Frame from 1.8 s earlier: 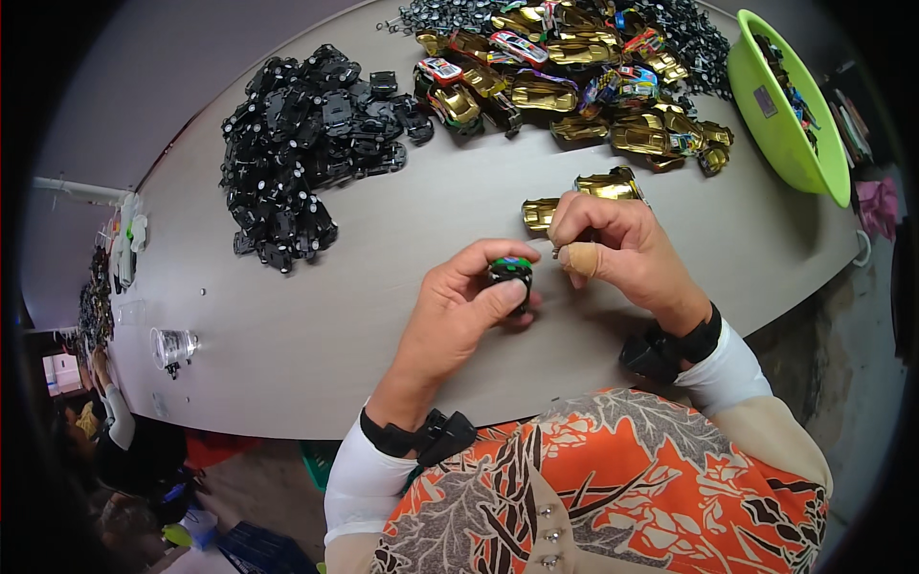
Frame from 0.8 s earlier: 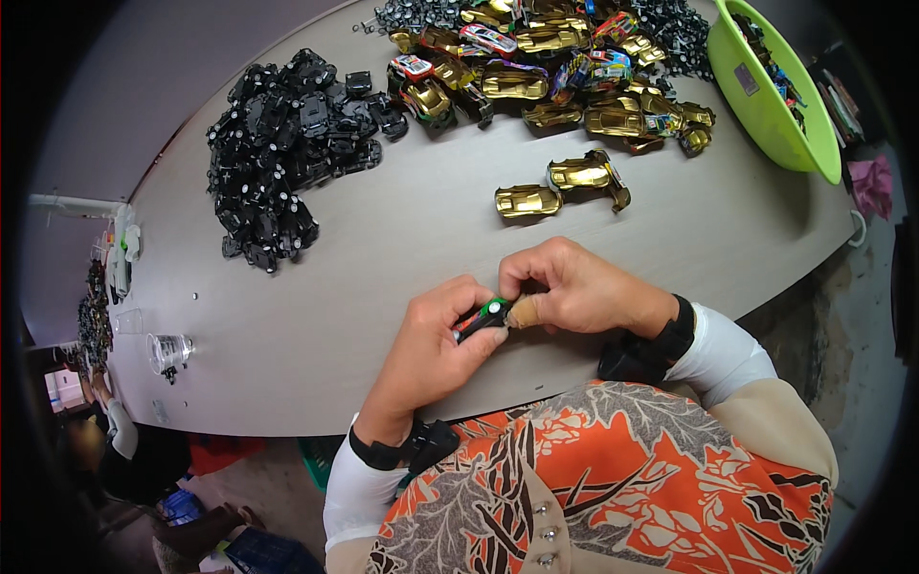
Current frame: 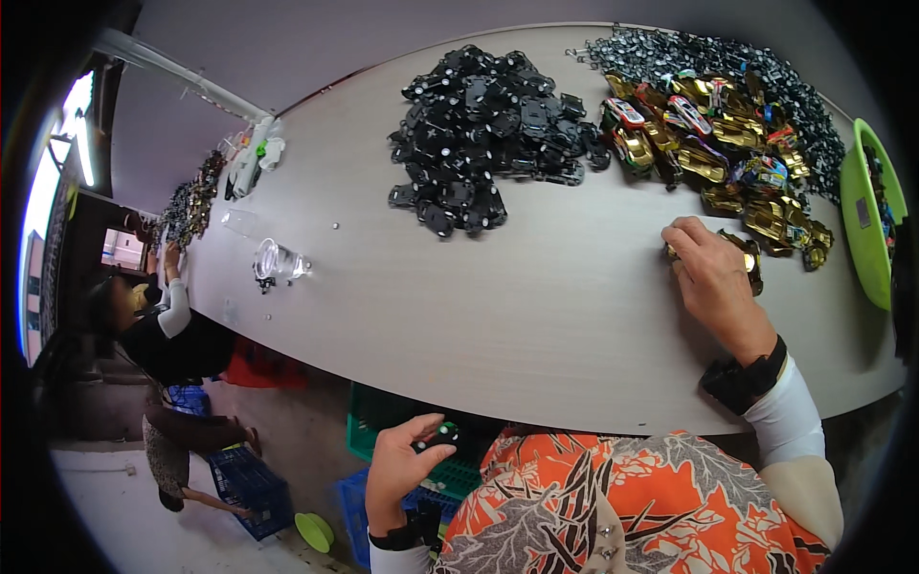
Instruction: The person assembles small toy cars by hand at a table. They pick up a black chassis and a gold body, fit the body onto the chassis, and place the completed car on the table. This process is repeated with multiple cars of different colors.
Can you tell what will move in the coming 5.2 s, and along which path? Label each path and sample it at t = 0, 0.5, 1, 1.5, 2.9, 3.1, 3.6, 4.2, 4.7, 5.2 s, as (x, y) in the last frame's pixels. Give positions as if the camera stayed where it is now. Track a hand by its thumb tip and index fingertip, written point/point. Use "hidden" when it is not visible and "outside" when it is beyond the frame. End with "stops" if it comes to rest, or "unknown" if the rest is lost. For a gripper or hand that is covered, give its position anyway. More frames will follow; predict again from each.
gold car body with purple, blue and red print: (675, 250) (648, 298) (663, 308) (658, 301) (687, 283) (684, 279) (687, 272) (680, 266) (675, 272) (693, 266)
black toy car chassis: hidden hidden (539, 307) (541, 306) (652, 270) (643, 240) (658, 267) (668, 278) (665, 286) (654, 266)
bunch of black toy car chassis: (452, 201) (465, 193) (589, 234) (583, 212) stops
dark grey toy car chassis: hidden hidden (640, 200) (661, 202) stops
left hand: (447, 446)/(442, 420) (461, 194)/(433, 163) (550, 214)/(553, 194) (523, 316)/(538, 290) (648, 256)/(652, 224) (631, 246)/(621, 206) (662, 297)/(666, 256) (674, 302)/(681, 256) (663, 280)/(662, 265) (656, 277)/(653, 223)
right hand: (684, 267)/(669, 236) (658, 291)/(663, 271) (690, 308)/(684, 295) (678, 310)/(676, 295) (707, 291)/(694, 257) (701, 287)/(687, 257) (696, 285)/(695, 247) (688, 290)/(687, 255) (687, 299)/(685, 258) (702, 283)/(712, 240)

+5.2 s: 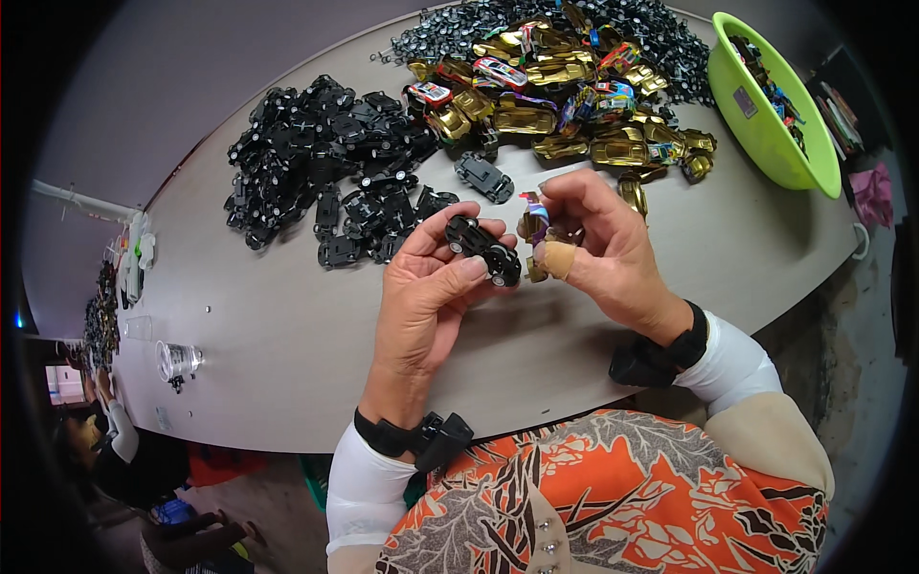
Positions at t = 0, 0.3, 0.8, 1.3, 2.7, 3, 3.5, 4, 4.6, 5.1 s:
gold car body with purple, blue and red print: (536, 232) (525, 239) (507, 246) (508, 252) (518, 265) (522, 280) (508, 284) (503, 280) (504, 273) (522, 291)
black toy car chassis: (482, 251) (489, 255) (496, 250) (500, 255) (513, 277) (511, 292) (504, 292) (505, 289) (503, 278) (517, 297)
small metal hand tool: (548, 256) (545, 259) (540, 263) (543, 266) (542, 263) (530, 285) (539, 290) (536, 279) (544, 267) (552, 277)
left hand: (484, 264)/(470, 205) (491, 271)/(480, 212) (502, 274)/(492, 220) (510, 275)/(499, 220) (510, 278)/(515, 242) (520, 290)/(521, 252) (527, 296)/(524, 283) (521, 299)/(528, 275) (513, 276)/(508, 253) (526, 300)/(532, 287)
right hand: (540, 250)/(540, 198) (535, 263)/(533, 209) (528, 271)/(513, 227) (524, 275)/(513, 243) (536, 278)/(531, 254) (536, 283)/(539, 271) (537, 291)/(539, 280) (540, 282)/(527, 271) (554, 269)/(551, 267) (560, 276)/(556, 271)

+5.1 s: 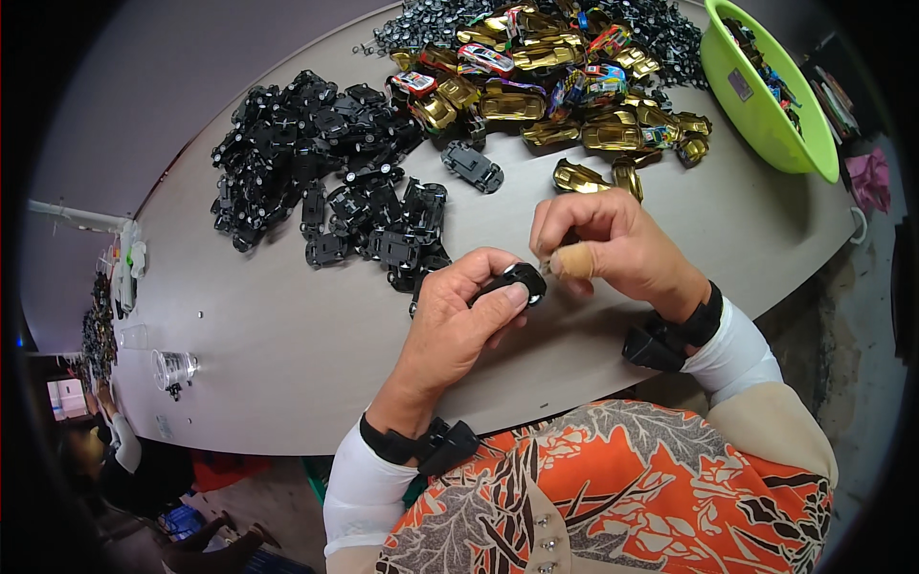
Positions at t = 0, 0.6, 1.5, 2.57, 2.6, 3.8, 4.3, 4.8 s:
gold car body with purple, blue and red print: (517, 281) (535, 267) hidden hidden hidden hidden hidden hidden
black toy car chassis: (511, 287) (537, 268) hidden hidden hidden hidden hidden hidden
gold car body with white and green print: (580, 179) (580, 179) (580, 179) hidden hidden (496, 271) (512, 255) (506, 253)
black toy car chassis: hidden hidden hidden (466, 320) (468, 320) (456, 267) (471, 249) (465, 263)
left hand: (521, 290)/(527, 277) (536, 282)/(525, 274) (389, 460)/(354, 458) (472, 329)/(446, 283) (473, 331)/(449, 286) (501, 266)/(484, 238) (503, 249)/(496, 223) (494, 249)/(485, 225)
right hand: (556, 264)/(552, 259) (554, 266)/(563, 264) (530, 328)/(536, 318) (555, 183)/(548, 159) (553, 182)/(543, 157) (555, 213)/(552, 195) (535, 263)/(531, 254) (544, 249)/(534, 234)

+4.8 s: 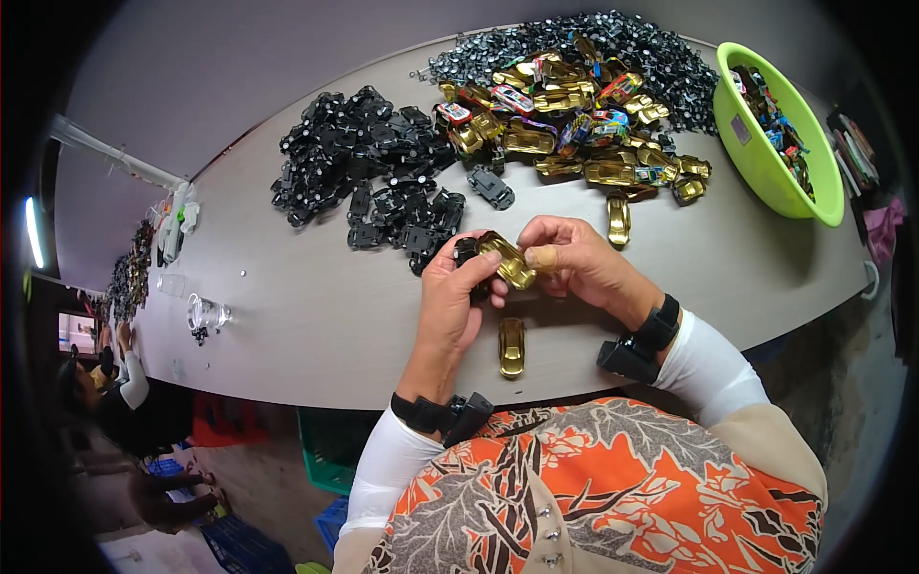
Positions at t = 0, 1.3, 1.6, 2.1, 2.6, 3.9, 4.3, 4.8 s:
gold car body with white and green print: (507, 261) (515, 285) (519, 286) (528, 273) (515, 213) (503, 216) (513, 245) (492, 229)
black toy car chassis: (471, 263) (488, 290) (485, 296) (488, 292) (504, 229) (500, 229) (510, 252) (490, 235)
small metal hand tool: hidden hidden hidden hidden hidden (547, 209) (538, 246) (522, 248)
left hand: (495, 253)/(492, 235) (482, 287)/(479, 254) (484, 297)/(473, 260) (488, 299)/(467, 262) (506, 236)/(495, 195) (514, 245)/(517, 222) (524, 264)/(531, 255) (495, 232)/(483, 210)
right hand: (532, 258)/(528, 246) (511, 287)/(505, 250) (512, 288)/(505, 255) (515, 282)/(508, 259) (520, 230)/(507, 196) (550, 210)/(552, 212) (541, 250)/(546, 251) (525, 254)/(517, 241)

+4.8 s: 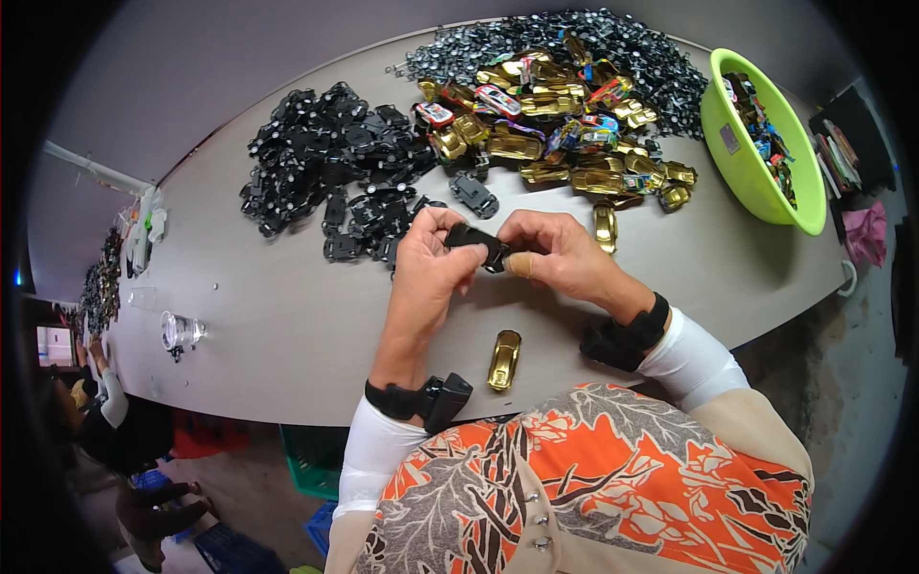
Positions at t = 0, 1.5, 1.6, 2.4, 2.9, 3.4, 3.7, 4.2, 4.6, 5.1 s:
gold car body with white and green print: (480, 245) (340, 427) (334, 448) hidden hidden hidden hidden hidden hidden hidden
black toy car chassis: (475, 248) (337, 430) (333, 451) hidden hidden hidden hidden hidden hidden hidden
gold car body with green and red print: (504, 360) (496, 373) (501, 371) (511, 231) (518, 224) (505, 240) (512, 247) (514, 231) (532, 222) (508, 229)
black toy car chassis: hidden hidden hidden (444, 251) (477, 238) (459, 245) (473, 246) (484, 238) (492, 226) (492, 239)
small metal hand tool: (508, 261) hidden hidden (532, 247) hidden hidden hidden hidden hidden hidden
left hand: (481, 246)/(468, 221) (348, 440)/(349, 424) (341, 459)/(330, 436) (447, 263)/(445, 231) (490, 231)/(483, 202) (477, 248)/(468, 209) (492, 253)/(487, 217) (483, 231)/(486, 201) (488, 231)/(496, 205) (500, 240)/(505, 218)
right hand: (511, 267)/(503, 254) (512, 363)/(504, 361) (517, 359)/(512, 358) (532, 217)/(507, 194) (522, 234)/(523, 221) (557, 249)/(523, 209) (518, 275)/(520, 242) (523, 256)/(511, 220) (540, 239)/(524, 201) (516, 246)/(510, 213)

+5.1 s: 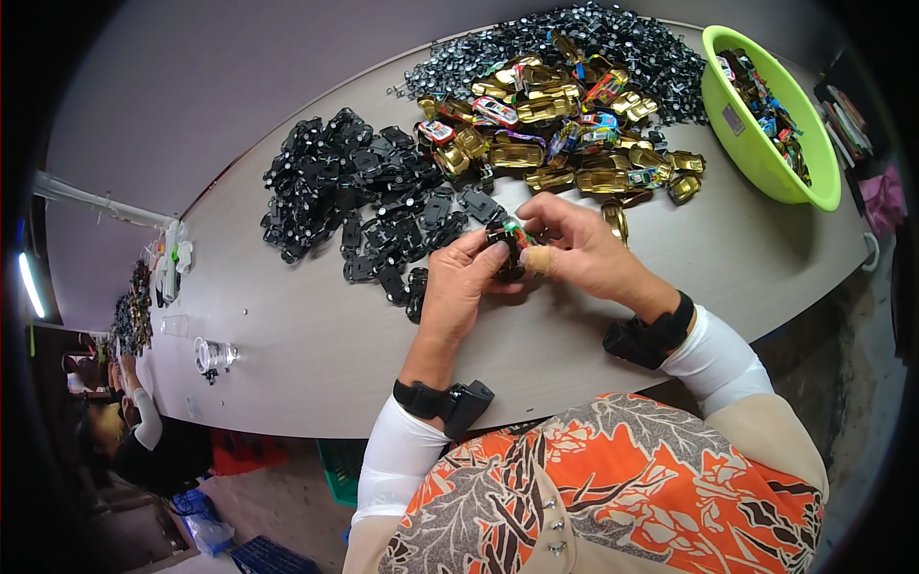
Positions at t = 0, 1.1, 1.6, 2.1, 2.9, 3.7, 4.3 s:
gold car body with green and red print: (515, 238) (529, 229) (516, 241) (517, 245) (518, 258) (513, 274) (510, 265)
black toy car chassis: (503, 250) (500, 245) (506, 245) (508, 250) (512, 264) (512, 278) (509, 270)
small metal hand tool: hidden (562, 241) (555, 257) (555, 256) (533, 273) (552, 273) (537, 268)
left hand: (509, 250)/(514, 227) (499, 254)/(501, 216) (513, 268)/(509, 221) (513, 268)/(512, 223) (525, 276)/(527, 253) (526, 279)/(529, 272) (515, 269)/(513, 248)
right hand: (523, 255)/(516, 223) (534, 251)/(530, 201) (525, 265)/(517, 226) (526, 267)/(515, 228) (541, 274)/(532, 250) (555, 274)/(546, 266) (542, 271)/(533, 264)

